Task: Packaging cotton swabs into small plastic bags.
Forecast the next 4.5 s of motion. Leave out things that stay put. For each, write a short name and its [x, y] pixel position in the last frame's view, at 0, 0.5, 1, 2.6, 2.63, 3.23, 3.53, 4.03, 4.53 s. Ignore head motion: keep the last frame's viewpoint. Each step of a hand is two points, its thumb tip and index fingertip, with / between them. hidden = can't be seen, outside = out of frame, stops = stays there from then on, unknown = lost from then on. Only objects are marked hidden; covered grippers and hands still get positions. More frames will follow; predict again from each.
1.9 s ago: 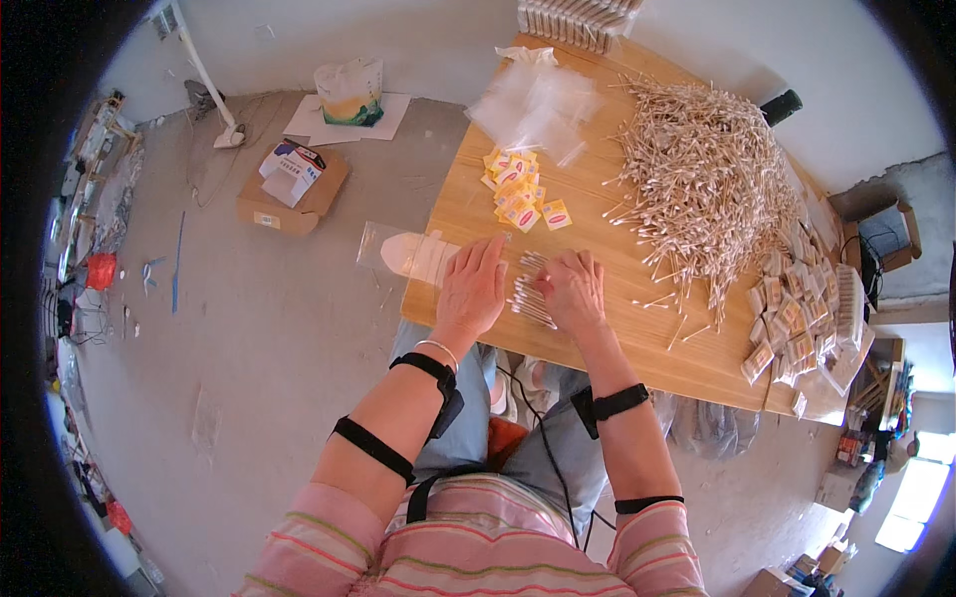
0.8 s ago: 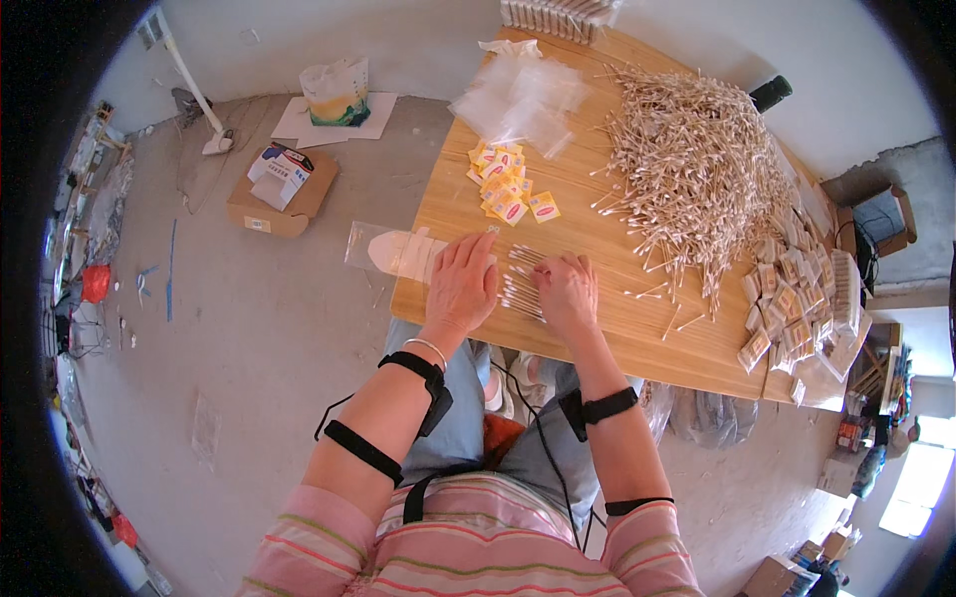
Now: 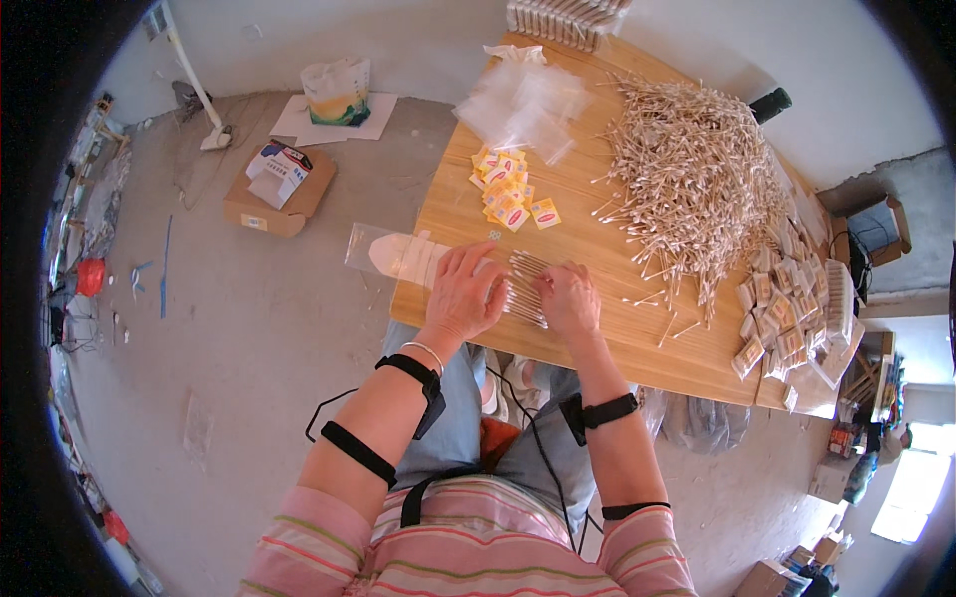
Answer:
right hand: [539, 283]/[543, 282] [538, 282]/[543, 280] [542, 289]/[552, 287] [541, 288]/[539, 278] [539, 289]/[537, 279] [569, 289]/[564, 273] [567, 298]/[564, 284] [539, 293]/[539, 290] [572, 288]/[570, 280]

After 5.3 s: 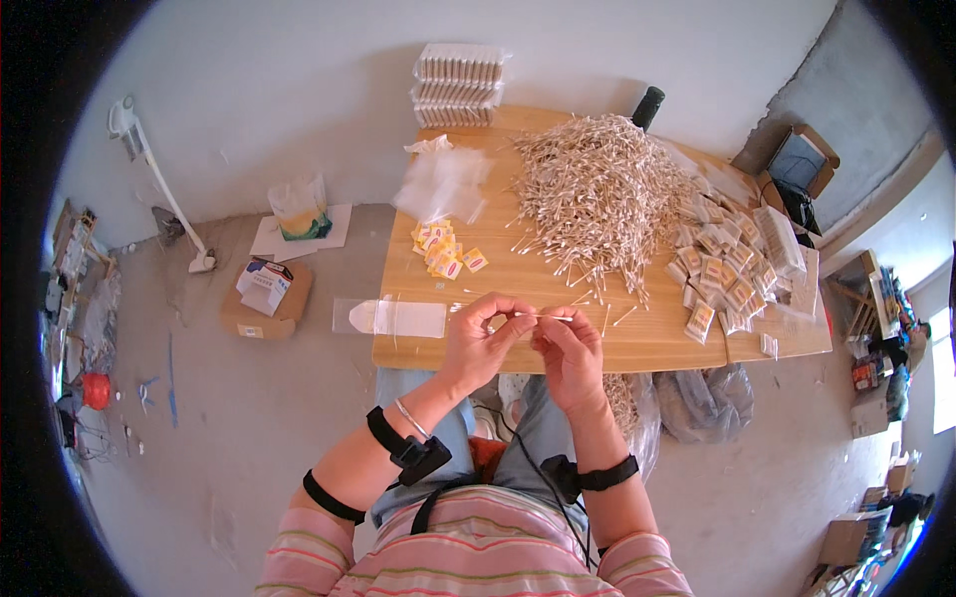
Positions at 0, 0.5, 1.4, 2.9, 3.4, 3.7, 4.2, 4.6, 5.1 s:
small bunch of cotton swabs: [464, 318] [473, 328] [451, 303] [448, 303] [458, 305] [458, 305] [459, 315] stops
left hand: [532, 320]/[527, 310] [479, 344]/[472, 321] [457, 329]/[441, 294] [441, 316]/[442, 298] [479, 306]/[484, 302] [496, 330]/[499, 335] [466, 341]/[455, 311] [474, 358]/[465, 321] [474, 358]/[465, 329]
right hand: [551, 319]/[553, 317] [633, 405]/[637, 405] [485, 326]/[484, 323] [486, 327]/[482, 317] [488, 321]/[491, 323] [500, 351]/[502, 356] [489, 345]/[490, 340] [492, 344]/[490, 333] [533, 356]/[518, 336]

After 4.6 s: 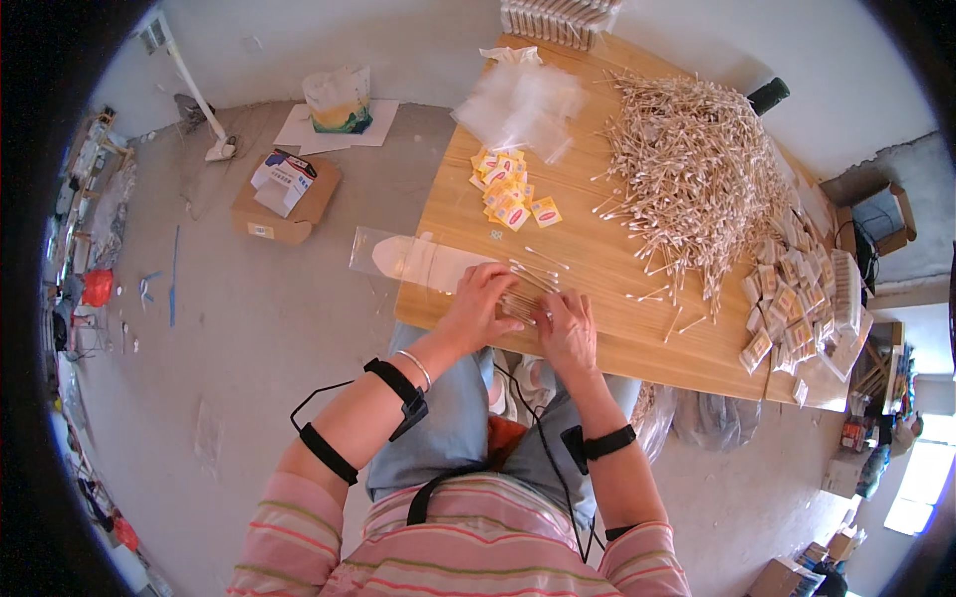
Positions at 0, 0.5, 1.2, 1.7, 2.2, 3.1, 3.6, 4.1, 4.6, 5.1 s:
small bunch of cotton swabs: [523, 298] [527, 307] [537, 292] [545, 290] [524, 289] [538, 284] [536, 280] [534, 283] [543, 282] [525, 280]
left hand: [516, 326]/[516, 281] [517, 327]/[514, 291] [535, 316]/[513, 251] [519, 278]/[504, 243] [489, 262]/[501, 239] [493, 258]/[504, 235] [489, 260]/[500, 236] [491, 258]/[503, 236] stops
right hand: [541, 315]/[543, 303] [583, 341]/[574, 313] [556, 285]/[554, 258] [581, 285]/[589, 263] [509, 315]/[537, 270] [542, 294]/[578, 260] [543, 311]/[547, 287] [534, 322]/[536, 312] [548, 305]/[573, 271] [506, 318]/[532, 276]

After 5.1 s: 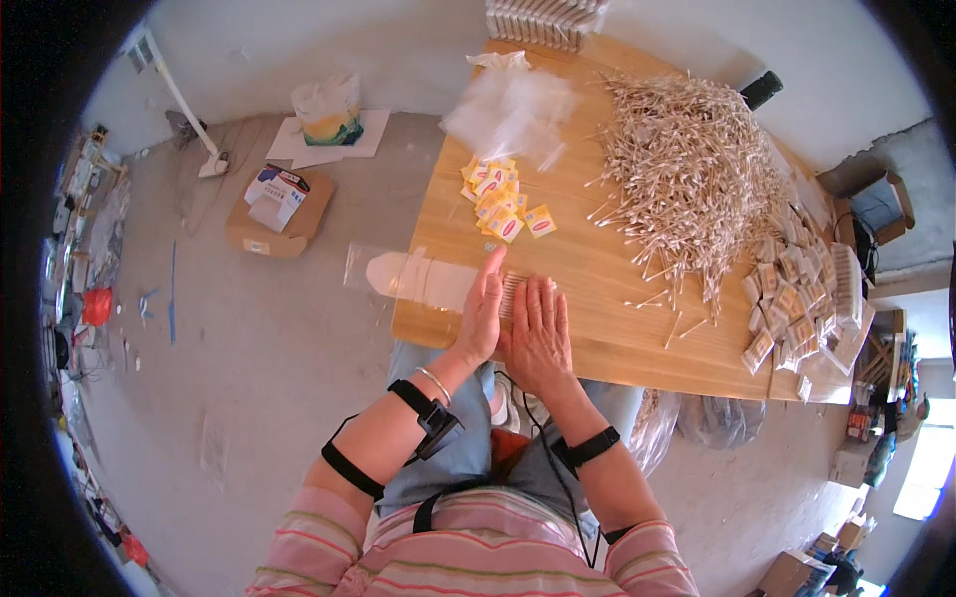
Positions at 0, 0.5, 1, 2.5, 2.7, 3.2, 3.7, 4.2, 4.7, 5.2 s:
left hand: [490, 274]/[499, 247] [495, 271]/[502, 242] [485, 269]/[495, 242] [514, 363]/[509, 314] [517, 365]/[509, 316] [521, 366]/[512, 308] [531, 358]/[510, 295] [534, 351]/[510, 288] [535, 343]/[510, 282] [519, 327]/[512, 279]
right hand: [503, 330]/[527, 285] [553, 286]/[574, 257] [535, 289]/[533, 268] [499, 330]/[539, 276] [501, 330]/[541, 275] unknown

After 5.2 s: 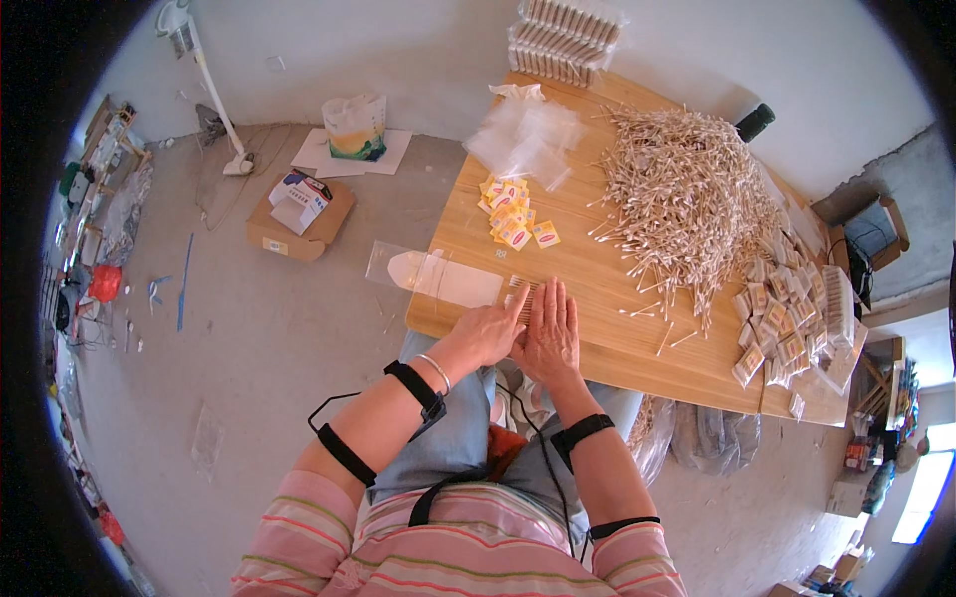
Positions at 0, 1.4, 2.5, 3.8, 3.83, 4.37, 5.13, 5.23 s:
small bunch of cotton swabs: [523, 298] [517, 309] [468, 293] [455, 287] [455, 287] [455, 285] stops
small clear plastic bag: [399, 267] [399, 267] [399, 267] [399, 267] [399, 267] [399, 267] [417, 274] [416, 276]
left hand: [522, 330]/[518, 287] [520, 271]/[515, 259] [449, 268]/[462, 252] [427, 260]/[443, 246] [428, 260]/[444, 246] [430, 259]/[445, 244] [408, 293]/[421, 244] [408, 295]/[423, 250]
right hand: [516, 329]/[543, 285] [498, 336]/[544, 291] [456, 320]/[487, 286] [443, 319]/[471, 276] [443, 319]/[471, 276] [445, 316]/[473, 274] [440, 314]/[473, 272] [436, 315]/[468, 271]

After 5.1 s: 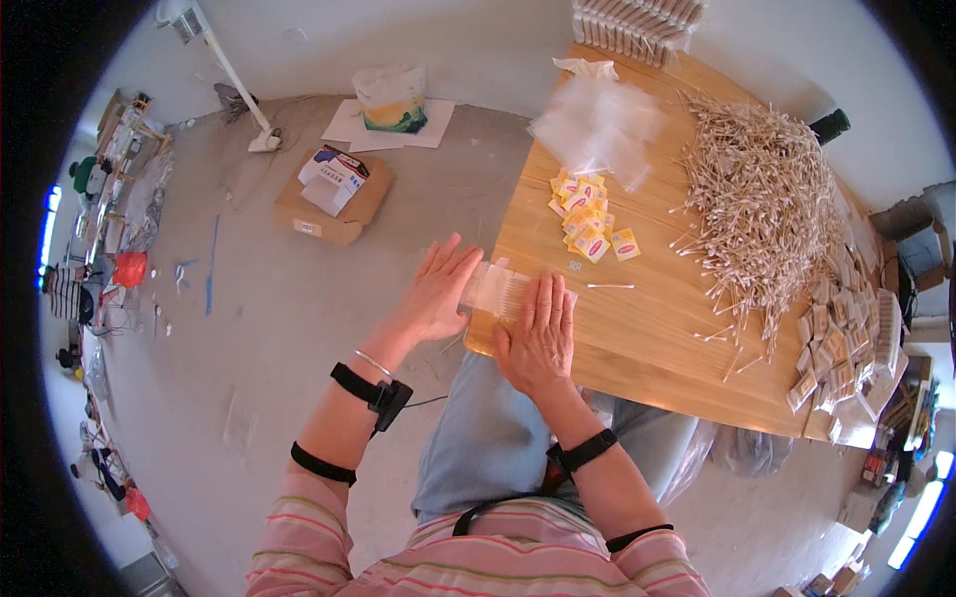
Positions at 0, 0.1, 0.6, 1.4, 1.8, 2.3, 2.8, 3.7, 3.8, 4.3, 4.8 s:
small bunch of cotton swabs: [514, 296] [509, 294] [479, 287] [468, 286] [484, 284] stops
small clear plastic bag: [475, 284] [473, 284] [471, 286] [457, 276] [481, 283] stops
yellow paper label: [595, 248] [595, 248] [595, 248] [595, 248] [595, 248] [595, 248] [591, 250] [522, 290] [518, 289] [487, 289] [484, 289]
left hand: [464, 302]/[478, 246] [463, 302]/[480, 252] [465, 302]/[479, 250] [472, 260]/[476, 265] stops
right hand: [499, 327]/[538, 280] [496, 328]/[532, 279] [466, 316]/[502, 267] [456, 317]/[492, 263] [476, 327]/[516, 281] [470, 325]/[506, 275] [589, 256]/[606, 223] [530, 272]/[531, 270] [526, 273]/[526, 271] [512, 275]/[516, 267] [501, 281]/[502, 265]

